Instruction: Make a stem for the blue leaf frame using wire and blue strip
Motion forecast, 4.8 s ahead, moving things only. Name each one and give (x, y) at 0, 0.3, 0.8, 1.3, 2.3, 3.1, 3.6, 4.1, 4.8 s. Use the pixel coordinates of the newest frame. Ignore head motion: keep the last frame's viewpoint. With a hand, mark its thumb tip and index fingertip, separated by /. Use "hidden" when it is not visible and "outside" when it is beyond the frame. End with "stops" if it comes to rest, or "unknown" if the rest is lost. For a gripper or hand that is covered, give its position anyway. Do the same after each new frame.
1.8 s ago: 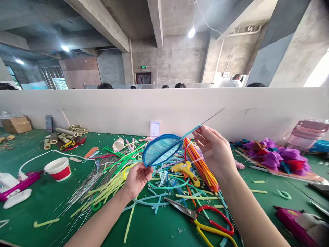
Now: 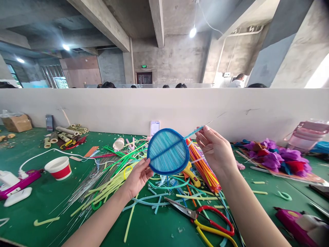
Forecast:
blue leaf frame with wire stem: (169, 151) (168, 151) (167, 148) (168, 158) (169, 152) (167, 149) (168, 151) (170, 161) (171, 184)
left hand: (151, 159)/(149, 160) (152, 160)/(152, 156) (149, 159)/(147, 164) (153, 161)/(153, 157) (149, 159)/(148, 166) (147, 161)/(148, 160) (153, 162)/(151, 161) (155, 162)/(153, 167) (155, 156)/(154, 152)
right hand: (203, 127)/(204, 127) (203, 127)/(204, 128) (204, 126)/(205, 128) (200, 127)/(201, 129) (205, 127)/(205, 128) (204, 127)/(204, 129) (203, 128)/(203, 129) (198, 129)/(200, 132) (168, 147)/(169, 143)

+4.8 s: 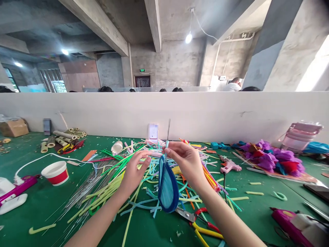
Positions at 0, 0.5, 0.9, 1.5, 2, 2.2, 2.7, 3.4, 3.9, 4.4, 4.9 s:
blue leaf frame with wire stem: (168, 185) (158, 194) (112, 184) (117, 195) (117, 198) (121, 198) (156, 184) (154, 186) (155, 188) (156, 190) (153, 191)
long light blue pipe cleaner: hidden hidden hidden hidden hidden (159, 136) (204, 133) (230, 188) (229, 196) (230, 177) (180, 214)
left hand: (152, 159)/(152, 154) (153, 153)/(154, 157) (120, 134)/(121, 136) (111, 146)/(111, 148) (113, 148)/(114, 147) (122, 145)/(121, 146) (151, 149)/(150, 149) (151, 158)/(150, 154) (150, 160)/(151, 157) (153, 163)/(154, 161) (152, 159)/(155, 156)
right hand: (165, 149)/(166, 145) (156, 156)/(160, 150) (159, 157)/(159, 159) unknown

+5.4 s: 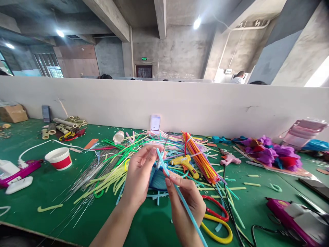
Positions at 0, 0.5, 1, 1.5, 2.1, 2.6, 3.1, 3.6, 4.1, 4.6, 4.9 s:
blue leaf frame with wire stem: (159, 179) (161, 180) (162, 181) (161, 181) (161, 183) (165, 188) (151, 179) (152, 170) (159, 174) (161, 178) (162, 180)
long light blue pipe cleaner: (184, 200) (189, 197) (193, 200) (186, 204) (196, 201) (208, 153) (156, 122) (129, 189) (111, 145) (119, 177) (106, 166)
left hand: (157, 147)/(163, 148) (157, 152)/(166, 148) (165, 155)/(170, 150) (164, 153)/(169, 153) (165, 155)/(164, 155) (170, 167)/(167, 167) (188, 175)/(177, 162) (175, 141)/(170, 146) (165, 139)/(165, 137) (166, 151)/(167, 148) (166, 153)/(167, 149)
right hand: (166, 181)/(170, 179) (176, 178)/(177, 179) (168, 169)/(171, 168) (167, 174)/(169, 169) (170, 173)/(170, 174) (175, 162)/(173, 168) (174, 169)/(186, 170) (171, 142)/(165, 144) (179, 141)/(176, 134) (171, 155)/(169, 153) (173, 154)/(170, 153)

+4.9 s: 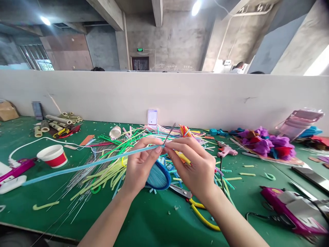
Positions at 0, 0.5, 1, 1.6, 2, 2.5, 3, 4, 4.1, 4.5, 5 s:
blue leaf frame with wire stem: (157, 176) (158, 178) (159, 180) (143, 204) (144, 206) (145, 209) (149, 208) (149, 210) (149, 211) (149, 211) (150, 217)
long light blue pipe cleaner: (95, 163) (121, 139) (111, 141) (179, 170) (181, 170) (223, 187) (261, 202) (246, 187) stops
left hand: (162, 147)/(162, 143) (163, 146)/(165, 144) (165, 149)/(166, 146) (177, 164)/(175, 164) (182, 172)/(177, 169) (179, 171)/(181, 167) (183, 168)/(182, 163) (184, 170)/(180, 162) (184, 170)/(179, 165) (182, 171)/(178, 166) (185, 176)/(184, 172)
right hand: (169, 148)/(165, 147) (169, 151)/(168, 150) (170, 153)/(171, 150) (183, 162)/(169, 160) (188, 172)/(186, 174) (192, 171)/(188, 176) (200, 174)/(187, 170) (193, 171)/(190, 175) (195, 172)/(191, 176) (198, 170)/(193, 175) (196, 172)/(192, 179)

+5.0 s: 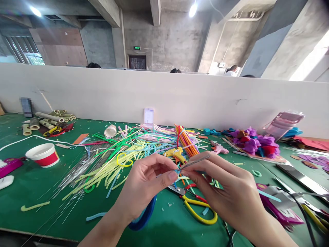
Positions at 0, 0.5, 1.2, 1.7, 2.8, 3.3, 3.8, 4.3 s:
blue leaf frame with wire stem: (143, 211) (145, 205) (154, 175) (150, 184) (150, 186) (163, 179) (153, 177) (156, 172)
long light blue pipe cleaner: (231, 183) (229, 181) (212, 162) (209, 163) (193, 154) (190, 142) (205, 152) (184, 138)
left hand: (178, 173)/(177, 169) (180, 169)/(178, 174) (166, 142)/(164, 142) (167, 144)/(165, 143) (165, 152)/(166, 153) (174, 151)/(169, 147) (163, 140)/(162, 144) (156, 141)/(161, 138)
right hand: (188, 168)/(184, 175) (191, 170)/(186, 177) (172, 145)/(165, 146) (170, 144)/(166, 146) (169, 146)/(163, 152) (169, 141)/(166, 145) (165, 134)/(164, 138) (160, 134)/(157, 137)

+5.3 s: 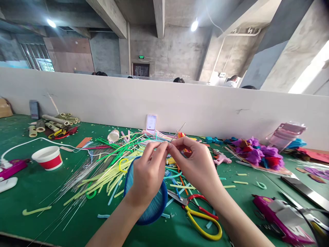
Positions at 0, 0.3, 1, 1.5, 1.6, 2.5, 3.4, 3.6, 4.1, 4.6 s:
blue leaf frame with wire stem: (147, 192) (139, 189) (141, 202) (154, 181) (154, 181) (163, 195) (150, 193) (151, 192) (152, 177) (160, 185)
long light blue pipe cleaner: (190, 152) (190, 153) (192, 154) (215, 168) (205, 163) (193, 154) (195, 151) (197, 151) (216, 163) (217, 159)
left hand: (165, 151)/(171, 144) (163, 151)/(170, 145) (169, 149)/(170, 151) (172, 145)/(171, 146) (172, 146)/(172, 148) (172, 155)/(166, 153) (169, 143)/(173, 139) (172, 146)/(173, 142) (173, 148)/(171, 148) (169, 149)/(171, 150)

